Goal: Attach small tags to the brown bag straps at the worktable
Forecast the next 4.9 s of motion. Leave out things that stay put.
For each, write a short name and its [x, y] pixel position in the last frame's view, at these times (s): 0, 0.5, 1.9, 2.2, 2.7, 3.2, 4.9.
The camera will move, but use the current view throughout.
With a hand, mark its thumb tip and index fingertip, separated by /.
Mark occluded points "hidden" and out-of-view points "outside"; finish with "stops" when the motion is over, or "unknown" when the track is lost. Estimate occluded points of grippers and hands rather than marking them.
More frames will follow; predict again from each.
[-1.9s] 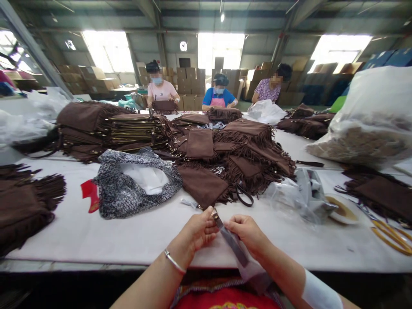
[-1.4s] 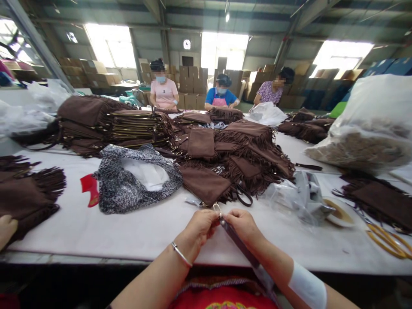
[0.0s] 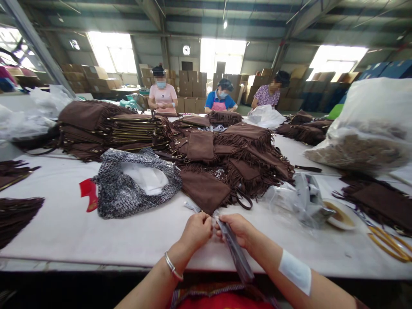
clear plastic sleeve: [233, 247] [226, 248] [211, 241] [208, 244] [208, 233] [208, 234] [215, 225]
left hand: [215, 219]/[215, 226] [230, 235]/[228, 246] [218, 241]/[216, 244] [217, 242]/[216, 241] [215, 235]/[214, 236] [217, 231]/[212, 242] [220, 230]/[216, 239]
right hand: [218, 218]/[216, 225] [213, 214]/[210, 219] [221, 210]/[221, 205] [224, 223]/[217, 216] [214, 228]/[212, 229] [215, 226]/[217, 232] [328, 220]/[326, 224]

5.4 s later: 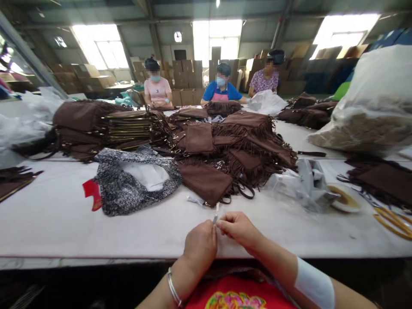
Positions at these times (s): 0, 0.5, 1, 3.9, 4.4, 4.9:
brown fringed pouch with strap: [207, 182] [208, 182] [207, 182] hidden [187, 109] [187, 109]
brown fringed pouch with strap: [199, 137] [199, 137] [199, 137] [199, 137] [199, 137] [216, 160]
left hand: [212, 226]/[214, 233] [206, 231]/[211, 235] [205, 232]/[209, 233] unknown

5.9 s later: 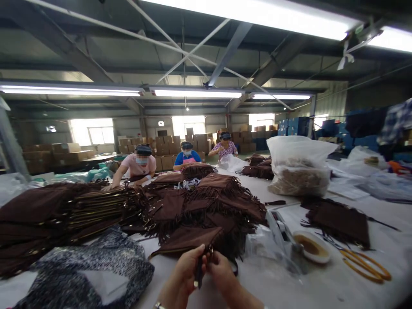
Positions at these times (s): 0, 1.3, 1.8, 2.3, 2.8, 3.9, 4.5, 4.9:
brown fringed pouch with strap: [190, 240] [194, 261] [191, 257] [190, 249] hidden [193, 249] [191, 252] [190, 256]
clear plastic sleeve: hidden hidden hidden hidden hidden [262, 246] [242, 277] outside
left hand: [204, 244]/[205, 251] outside [206, 302]/[211, 303] [208, 293]/[210, 300] unknown

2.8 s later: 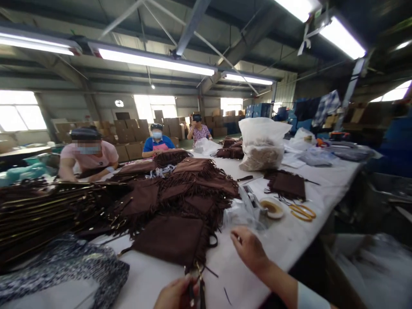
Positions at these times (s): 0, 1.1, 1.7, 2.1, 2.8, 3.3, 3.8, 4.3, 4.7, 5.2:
brown fringed pouch with strap: hidden [172, 239] [171, 243] [170, 247] stops
clear plastic sleeve: hidden [238, 219] [223, 251] [205, 287] [198, 285] [204, 295] [203, 307] outside [205, 308] [203, 303]
right hand: [233, 238]/[230, 239] [242, 215]/[245, 221] unknown

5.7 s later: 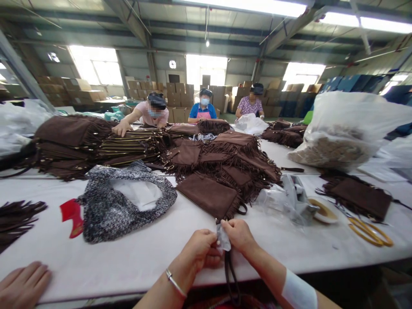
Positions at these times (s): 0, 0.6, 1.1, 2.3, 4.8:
clear plastic sleeve: [223, 237] [216, 231] [212, 232] [213, 226] [216, 223]
left hand: [220, 236]/[218, 239] [215, 224]/[214, 228] [215, 223]/[214, 227] [209, 227]/[210, 238] [210, 225]/[211, 236]
right hand: [222, 220]/[229, 237] [222, 222]/[224, 233] [219, 225]/[215, 225] [218, 219]/[216, 221] [300, 219]/[298, 221]

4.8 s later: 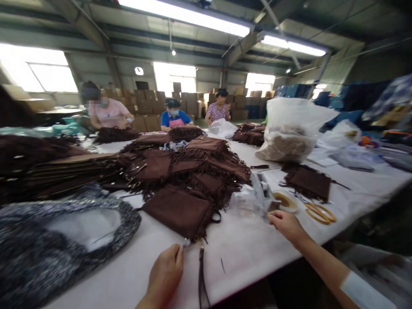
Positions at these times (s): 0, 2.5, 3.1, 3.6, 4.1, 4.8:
brown fringed pouch with strap: [178, 212] [180, 221] [177, 215] [177, 212] [178, 209] [176, 214]
clear plastic sleeve: [186, 244] [188, 262] [183, 254] [184, 251] stops
left hand: [179, 248]/[181, 261] [169, 263]/[166, 260] [178, 261]/[180, 262] unknown
right hand: [265, 217]/[263, 219] [172, 248]/[176, 249] [186, 252]/[187, 259] unknown

